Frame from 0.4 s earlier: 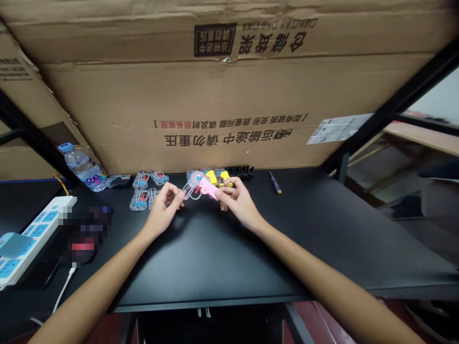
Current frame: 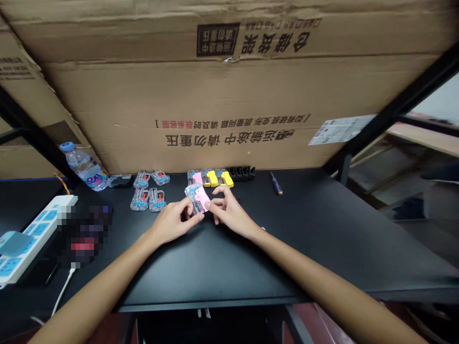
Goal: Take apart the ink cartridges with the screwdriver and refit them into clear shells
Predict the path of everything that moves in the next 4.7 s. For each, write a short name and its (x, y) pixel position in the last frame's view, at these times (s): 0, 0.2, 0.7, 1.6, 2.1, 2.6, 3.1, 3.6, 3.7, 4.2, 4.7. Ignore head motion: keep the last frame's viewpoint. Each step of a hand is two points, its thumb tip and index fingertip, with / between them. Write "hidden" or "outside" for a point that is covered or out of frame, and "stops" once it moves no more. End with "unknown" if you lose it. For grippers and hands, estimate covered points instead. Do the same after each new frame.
pink plastic cover: (203, 199) (200, 209) (201, 209) (183, 184) (183, 179) stops
clear cartridge body: (194, 196) (192, 203) (195, 200) (178, 180) stops
clear cartridge body: (156, 199) (156, 199) (156, 199) (156, 199) (156, 199) (156, 199) (174, 203) (192, 207) (192, 208) (192, 210) (189, 207)
black plastic cover: (234, 173) (234, 173) (234, 173) (234, 173) (234, 173) (234, 173) (234, 173) (236, 176) (236, 175) (237, 176) (201, 205)
left hand: (203, 217)/(188, 219) (202, 221)/(189, 222) (196, 216)/(196, 217) (182, 202)/(181, 190) (188, 206)/(188, 191) (188, 207)/(190, 195) (173, 199)/(173, 199) (195, 210)/(197, 210) (192, 208)/(196, 205) (189, 210)/(197, 202) (199, 218)/(197, 194)
right hand: (204, 204)/(212, 198) (202, 208)/(205, 202) (204, 207)/(201, 204) (204, 212)/(199, 203) (213, 201)/(209, 194) (220, 195)/(217, 185) (230, 184)/(235, 190) (235, 184)/(233, 176) (236, 185)/(234, 179) (240, 184)/(240, 183) (207, 215)/(209, 213)

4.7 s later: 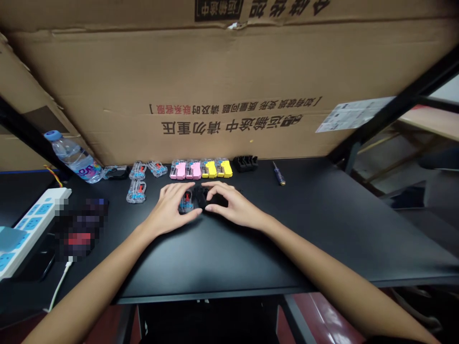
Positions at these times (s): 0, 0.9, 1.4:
black plastic cover: (200, 197) (203, 206) (207, 212)
left hand: (198, 210)/(196, 185) (202, 221)/(207, 193) (203, 226)/(197, 214)
right hand: (207, 207)/(209, 204) (224, 194)/(220, 195) (220, 200)/(211, 201)

